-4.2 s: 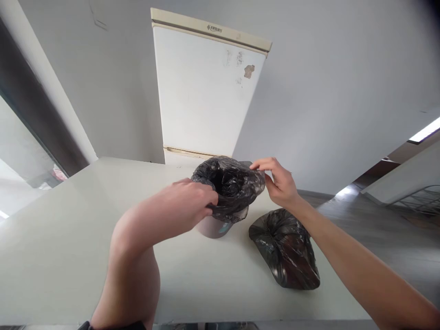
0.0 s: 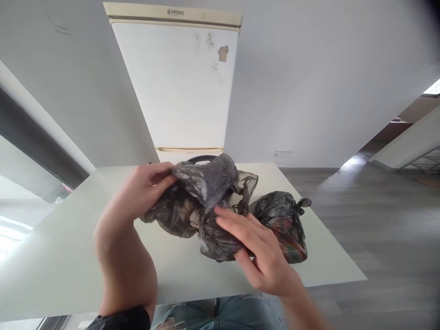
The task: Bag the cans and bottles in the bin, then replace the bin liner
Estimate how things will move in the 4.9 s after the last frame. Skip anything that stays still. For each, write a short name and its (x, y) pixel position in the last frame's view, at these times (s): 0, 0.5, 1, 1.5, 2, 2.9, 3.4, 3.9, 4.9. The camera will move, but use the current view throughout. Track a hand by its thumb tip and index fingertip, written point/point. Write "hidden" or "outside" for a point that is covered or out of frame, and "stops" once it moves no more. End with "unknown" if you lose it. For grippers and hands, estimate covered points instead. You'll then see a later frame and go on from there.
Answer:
thin black bin liner: (205, 202) (190, 187) (175, 196) (174, 201) (196, 155) (206, 171) (182, 186) (203, 183) (206, 185)
left hand: (176, 176)/(181, 174) (117, 150)/(122, 158) (130, 150)/(143, 153) (118, 152)/(130, 146) (176, 167)/(175, 152) (151, 182)/(134, 160) (141, 173)/(146, 150) (171, 182)/(173, 190) (177, 189)/(182, 175)
right hand: (239, 241)/(221, 222) (257, 227)/(250, 219) (206, 192)/(198, 196) (184, 179)/(180, 167) (201, 122)/(189, 102) (200, 167)/(197, 170) unknown

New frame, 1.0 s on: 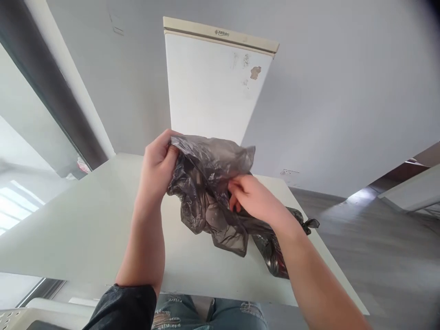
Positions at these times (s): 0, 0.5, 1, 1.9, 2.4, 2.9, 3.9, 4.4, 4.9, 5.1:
thin black bin liner: (210, 188) (202, 193) (235, 156) (239, 171) (217, 180) (228, 183) (226, 186) stops
left hand: (183, 141)/(190, 145) (170, 141)/(180, 138) (215, 163)/(215, 150) (198, 171)/(197, 149) (179, 162)/(188, 144) (199, 177)/(198, 183) (197, 184)/(203, 172) (195, 168)/(211, 163) (197, 177)/(197, 180) (201, 155)/(206, 156)
right hand: (232, 191)/(223, 194) (209, 176)/(205, 165) (243, 129)/(236, 110) (224, 168)/(220, 171) unknown

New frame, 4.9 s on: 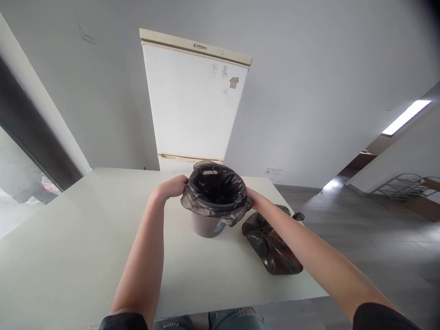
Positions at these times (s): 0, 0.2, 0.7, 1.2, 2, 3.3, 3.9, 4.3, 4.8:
thin black bin liner: (217, 191) (216, 194) (215, 188) (220, 191) (239, 180) stops
small mauve plastic bin: (210, 218) (210, 218) (211, 214) (216, 213) (231, 200) stops
filled black plastic bag: (271, 243) (271, 243) (271, 243) (272, 237) (236, 253) (192, 232) (192, 235) (194, 240) (192, 241)
left hand: (189, 187)/(189, 191) (191, 165)/(195, 166) (199, 164)/(197, 177) (218, 223)/(207, 198) (221, 209)/(214, 202) (159, 238)/(162, 229) (159, 241)/(165, 235) (158, 241)/(162, 236) (169, 238)/(170, 240)
right hand: (230, 188)/(230, 193) (246, 181)/(244, 179) (276, 275)/(271, 275) (300, 231)/(303, 224) (257, 256)/(252, 243) (216, 239)/(211, 241) (209, 246)/(207, 247) (222, 236)/(220, 232) (206, 256)/(206, 238)

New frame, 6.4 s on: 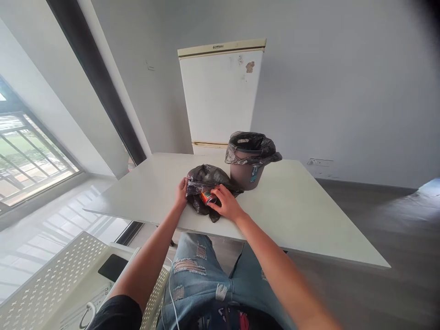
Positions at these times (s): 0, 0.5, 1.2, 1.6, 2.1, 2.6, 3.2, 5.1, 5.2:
filled black plastic bag: (208, 187) (211, 185) (214, 184) (214, 184) (202, 189) (206, 190) (208, 190) (201, 196) (201, 196)
orange soda can: (208, 197) (212, 195) (203, 191) (167, 173) stops
clear bottle with teal cap: hidden hidden hidden hidden hidden (218, 187) (221, 190) (136, 172) (144, 171)
left hand: (189, 178)/(190, 185) (186, 182)/(187, 182) (202, 188)/(194, 182) (176, 175)/(165, 173) (168, 173)/(160, 170) (193, 181)/(196, 174) (190, 178)/(192, 177) (150, 177)/(139, 174) (154, 178)/(144, 175)
right hand: (210, 204)/(210, 195) (220, 196)/(220, 189) (220, 207)/(218, 199) (215, 202)/(223, 209) (219, 193)/(213, 190) (221, 192)/(216, 187) (223, 192)/(221, 186) (226, 186)/(221, 193) (223, 188)/(220, 198)

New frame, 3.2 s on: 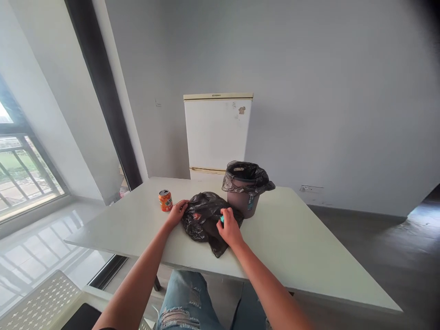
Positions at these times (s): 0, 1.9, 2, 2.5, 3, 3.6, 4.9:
filled black plastic bag: (207, 219) (200, 226) (200, 226) (200, 226) (210, 222) (211, 226) (204, 224)
clear bottle with teal cap: (220, 219) (134, 198) (141, 197) (147, 193) stops
orange soda can: hidden hidden hidden hidden hidden (218, 217) (163, 213)
left hand: (188, 205)/(190, 204) (147, 204)/(136, 200) (151, 205)/(141, 201) (152, 206)/(151, 204) (197, 215)/(199, 212) (192, 214)/(193, 215) (171, 218)/(163, 214)
right hand: (222, 221)/(219, 215) (226, 215)/(220, 222) (222, 218)/(219, 228) (212, 226)/(208, 222) (211, 229)/(208, 219) (226, 215)/(223, 212) (218, 229)/(214, 229)

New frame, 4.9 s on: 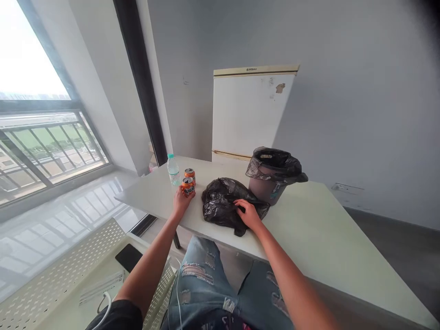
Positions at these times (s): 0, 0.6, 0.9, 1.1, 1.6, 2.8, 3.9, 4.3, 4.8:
filled black plastic bag: (225, 204) (230, 204) (229, 204) (229, 204) (229, 204) (233, 211) (231, 206) (236, 215) (229, 216)
clear bottle with teal cap: hidden hidden hidden hidden hidden hidden (245, 183) (238, 194) (166, 163)
left hand: (194, 194)/(187, 190) (177, 193)/(170, 189) (158, 183)/(163, 181) (166, 175)/(169, 178) (157, 183)/(160, 182) (230, 192)/(232, 190) (219, 188)/(219, 185) (227, 190)/(229, 177) (180, 169)/(165, 165)
right hand: (237, 210)/(233, 209) (243, 204)/(242, 213) (243, 203)/(243, 213) (243, 203)/(242, 213) (245, 203)/(240, 204) (239, 207)/(242, 198) (266, 193)/(259, 196) (252, 195)/(250, 194) (230, 215)/(228, 213)

